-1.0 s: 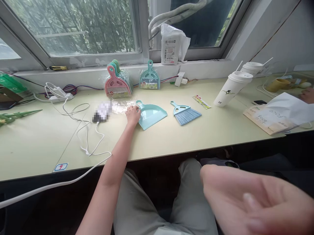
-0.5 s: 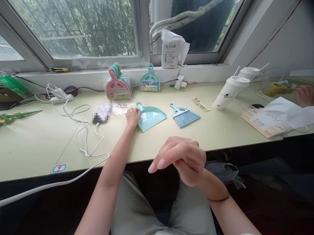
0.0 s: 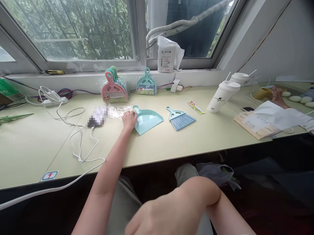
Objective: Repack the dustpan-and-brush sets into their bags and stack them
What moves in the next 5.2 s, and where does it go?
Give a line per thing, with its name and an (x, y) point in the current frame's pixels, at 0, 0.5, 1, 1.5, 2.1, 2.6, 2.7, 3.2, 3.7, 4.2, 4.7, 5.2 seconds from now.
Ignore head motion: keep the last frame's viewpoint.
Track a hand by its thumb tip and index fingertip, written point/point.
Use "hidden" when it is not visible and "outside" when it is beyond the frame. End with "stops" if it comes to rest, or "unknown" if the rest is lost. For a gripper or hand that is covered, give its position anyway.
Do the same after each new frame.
teal plastic dustpan: (147, 120) (148, 121) (156, 120) (163, 119) (163, 119) (165, 120) (166, 119) (163, 124) (158, 125) (159, 126) (155, 127) (158, 126)
small teal hand brush: (180, 118) (177, 119) (171, 115) (162, 119) (162, 119) (164, 121) (164, 121) (161, 125) (158, 126) (158, 127) (153, 127) (157, 126)
left hand: (136, 114)/(136, 115) (135, 114)/(135, 117) (145, 117)/(145, 121) (146, 120)/(152, 117) (146, 121)/(152, 120) (152, 117)/(151, 118) (150, 115)/(149, 118) (155, 121)/(153, 120) (149, 119)/(152, 118) stops
right hand: (141, 230)/outside (174, 108)/(177, 111) (168, 111)/(169, 110) (157, 118)/(156, 117) (156, 119)/(156, 118) (158, 118)/(159, 117) (160, 116)/(162, 116) (162, 114)/(159, 115) (159, 113)/(154, 110) (162, 111)/(158, 114) (166, 117)/(158, 132) (185, 143)/(155, 151)

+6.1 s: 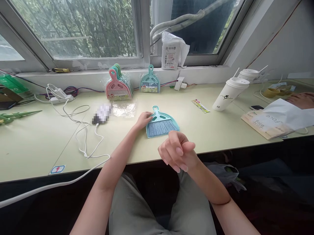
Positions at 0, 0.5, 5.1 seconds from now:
right hand: (191, 141)/(178, 154) (170, 149)/(165, 151) (169, 181)/(154, 193)

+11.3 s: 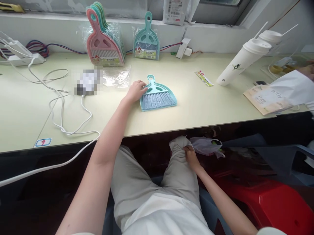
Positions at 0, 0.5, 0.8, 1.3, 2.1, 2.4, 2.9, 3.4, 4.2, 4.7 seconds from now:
teal plastic dustpan: (158, 95) (158, 96) (157, 100) (148, 93) (153, 82) (150, 80) (150, 77) (158, 77) (155, 82) (155, 80)
small teal hand brush: (156, 96) (156, 97) (155, 101) (146, 94) (151, 83) (149, 81) (150, 78) (157, 77) (155, 82) (155, 80)
colorful paper label strip: (204, 78) (204, 78) (204, 78) (190, 78) (155, 82) (155, 81) (154, 80) (160, 80) (160, 83) (159, 79)
clear plastic bag: (116, 78) (116, 78) (116, 78) (116, 78) (116, 78) (116, 78) (116, 78) (112, 74) (115, 80) (115, 65)
left hand: (148, 88)/(148, 89) (147, 88)/(148, 89) (149, 90)/(146, 92) (141, 81)/(139, 82) (145, 80)/(140, 74) (147, 83)/(141, 73) (146, 79)/(141, 69) (132, 86)/(135, 90) (127, 86)/(130, 84) (121, 76)/(128, 72)
right hand: (187, 151)/(182, 150) (181, 175)/(178, 178) (188, 159)/(178, 162) (194, 81)/(191, 79) (146, 84)/(148, 75) (146, 86)/(149, 75) (155, 81)/(155, 80) (161, 79)/(162, 78) (161, 82)/(160, 80) (159, 82)/(159, 80)

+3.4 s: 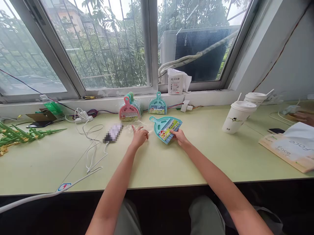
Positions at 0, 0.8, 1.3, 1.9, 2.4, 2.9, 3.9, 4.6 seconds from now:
teal plastic dustpan: (166, 128) (165, 132) (164, 131) (160, 128) (166, 126) (163, 127) (165, 123) (165, 122)
clear plastic bag: (132, 128) (134, 131) (136, 122) (132, 115) (144, 118) (151, 121) (161, 120) (164, 121)
left hand: (146, 136)/(148, 138) (142, 135)/(144, 133) (139, 129)/(144, 126) (133, 122)/(124, 123) (146, 129)/(144, 122) (156, 132)/(159, 131) (159, 129)/(159, 126) (160, 132)/(158, 127)
right hand: (169, 130)/(170, 129) (169, 132)/(168, 130) (168, 132)/(168, 130) (163, 131)/(164, 130) (168, 128)/(170, 127) (165, 129)/(167, 128) (167, 127)/(169, 126) (173, 124)/(172, 125)

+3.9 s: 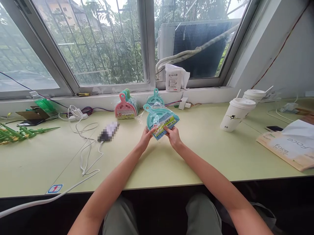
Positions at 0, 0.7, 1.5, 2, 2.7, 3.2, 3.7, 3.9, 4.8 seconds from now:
teal plastic dustpan: (161, 121) (162, 120) (150, 121) (153, 127) (160, 124) (145, 122) (124, 112) stops
small teal hand brush: (161, 121) (162, 121) (150, 121) (153, 127) (160, 124) (145, 122) (124, 113) stops
colorful paper label strip: (164, 125) (163, 126) (151, 124) (154, 130) (161, 129) (145, 127) (124, 118) stops
clear plastic bag: (157, 118) (161, 119) (149, 120) (152, 126) (160, 124) (145, 122) (124, 113) stops
left hand: (155, 128)/(156, 125) (157, 130)/(155, 126) (144, 126)/(143, 122) (148, 132)/(149, 131) (152, 133)/(151, 125) (135, 129)/(132, 123) (128, 132)/(125, 128) (130, 131)/(129, 128) (131, 130)/(132, 127)
right hand: (164, 126)/(166, 124) (170, 122)/(169, 124) (166, 128)/(164, 127) (166, 127)/(165, 127) (168, 129)/(171, 123) (154, 127)/(156, 122) (133, 119)/(135, 115) (133, 118)/(134, 113) (144, 111)/(146, 108)

